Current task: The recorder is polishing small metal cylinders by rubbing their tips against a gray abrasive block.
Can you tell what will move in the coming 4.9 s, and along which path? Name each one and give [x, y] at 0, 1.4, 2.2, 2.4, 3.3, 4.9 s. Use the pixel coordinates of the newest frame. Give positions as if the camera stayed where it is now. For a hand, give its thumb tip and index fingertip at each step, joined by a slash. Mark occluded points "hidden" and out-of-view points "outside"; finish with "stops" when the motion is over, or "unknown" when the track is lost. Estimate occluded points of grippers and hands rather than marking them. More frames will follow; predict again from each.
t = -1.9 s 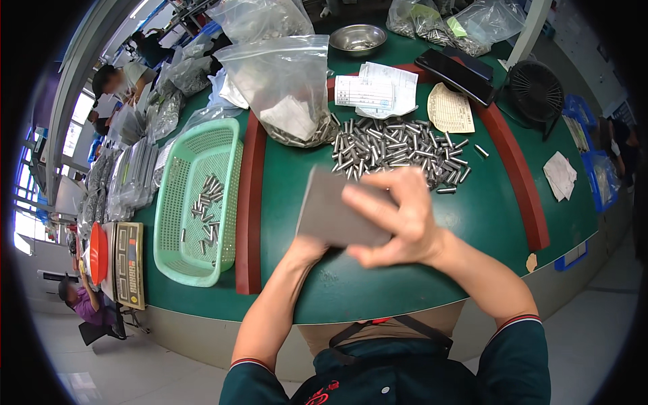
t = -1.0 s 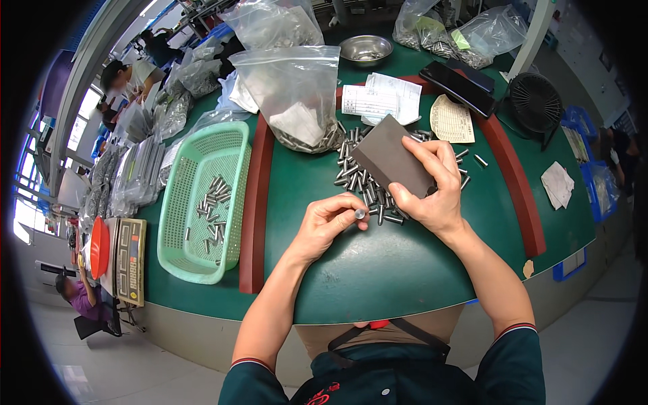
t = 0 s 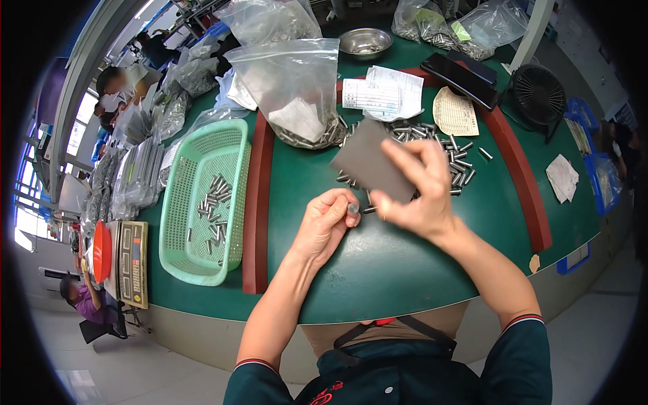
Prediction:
gray abrasive block: [376, 163] [358, 194] [399, 149] [359, 188] [409, 139] [396, 155]
left hand: [344, 199]/[348, 194] [341, 197]/[351, 196] [347, 199]/[345, 211] [350, 209]/[357, 214] [323, 181]/[328, 176] [329, 192]/[330, 182]
right hand: [381, 203]/[386, 151] [368, 221]/[367, 170] [394, 180]/[405, 137] [366, 227]/[364, 171] [405, 165]/[419, 124] [402, 185]/[406, 137]

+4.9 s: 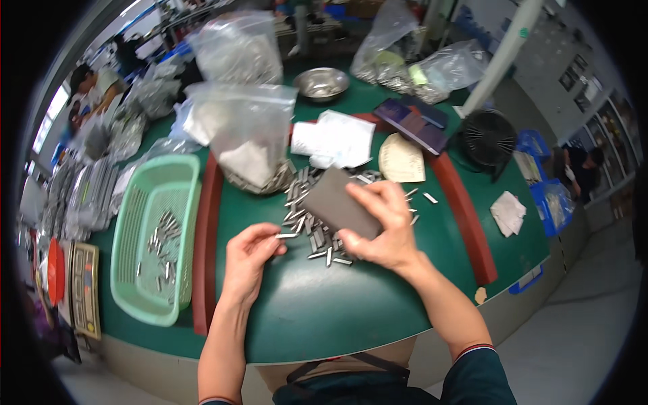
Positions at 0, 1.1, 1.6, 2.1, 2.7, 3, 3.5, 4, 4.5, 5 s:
gray abrasive block: [342, 205] [356, 196] [355, 196] [355, 195] stops
small metal cylinder: [287, 236] [283, 231] [276, 219] [276, 217] [285, 227] [288, 228] [282, 229] [283, 239] hidden hidden
left hand: [276, 239]/[276, 228] [270, 234]/[279, 223] [263, 230]/[274, 223] [261, 229]/[269, 226] [285, 239]/[275, 230] [288, 240]/[278, 230] [282, 239]/[276, 228] [283, 243]/[280, 233] [205, 228]/[199, 217] [301, 259]/[297, 254]
right hand: [347, 233]/[353, 187] [356, 223]/[362, 180] [356, 224]/[362, 180] [356, 223]/[363, 179] [356, 222]/[363, 178] [356, 221]/[364, 178] [356, 222]/[364, 179] [356, 221]/[364, 179] [356, 219]/[365, 177] [360, 216]/[366, 173]

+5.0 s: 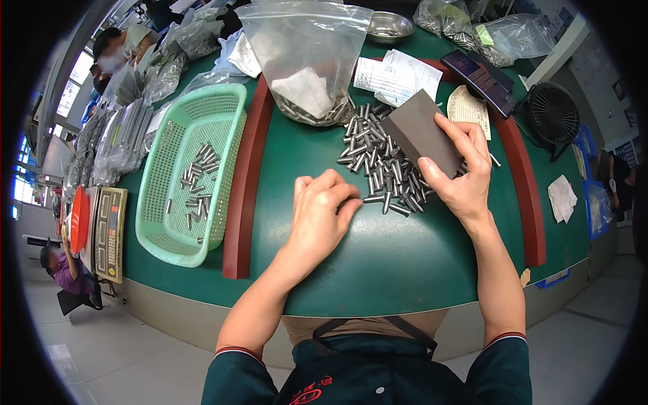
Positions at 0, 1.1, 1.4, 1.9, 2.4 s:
gray abrasive block: [422, 134] [425, 134] [424, 135] [423, 135] [405, 143]
small metal cylinder: [374, 198] [345, 175] [344, 178] [336, 172] [355, 181]
left hand: [352, 202]/[349, 195] [335, 183]/[333, 178] [332, 185]/[343, 170] [329, 176]/[335, 168] [342, 184]/[350, 175]
right hand: [424, 162]/[436, 117] [420, 165]/[438, 121] [419, 165]/[435, 121] [418, 166]/[435, 121] [392, 186]/[409, 134]

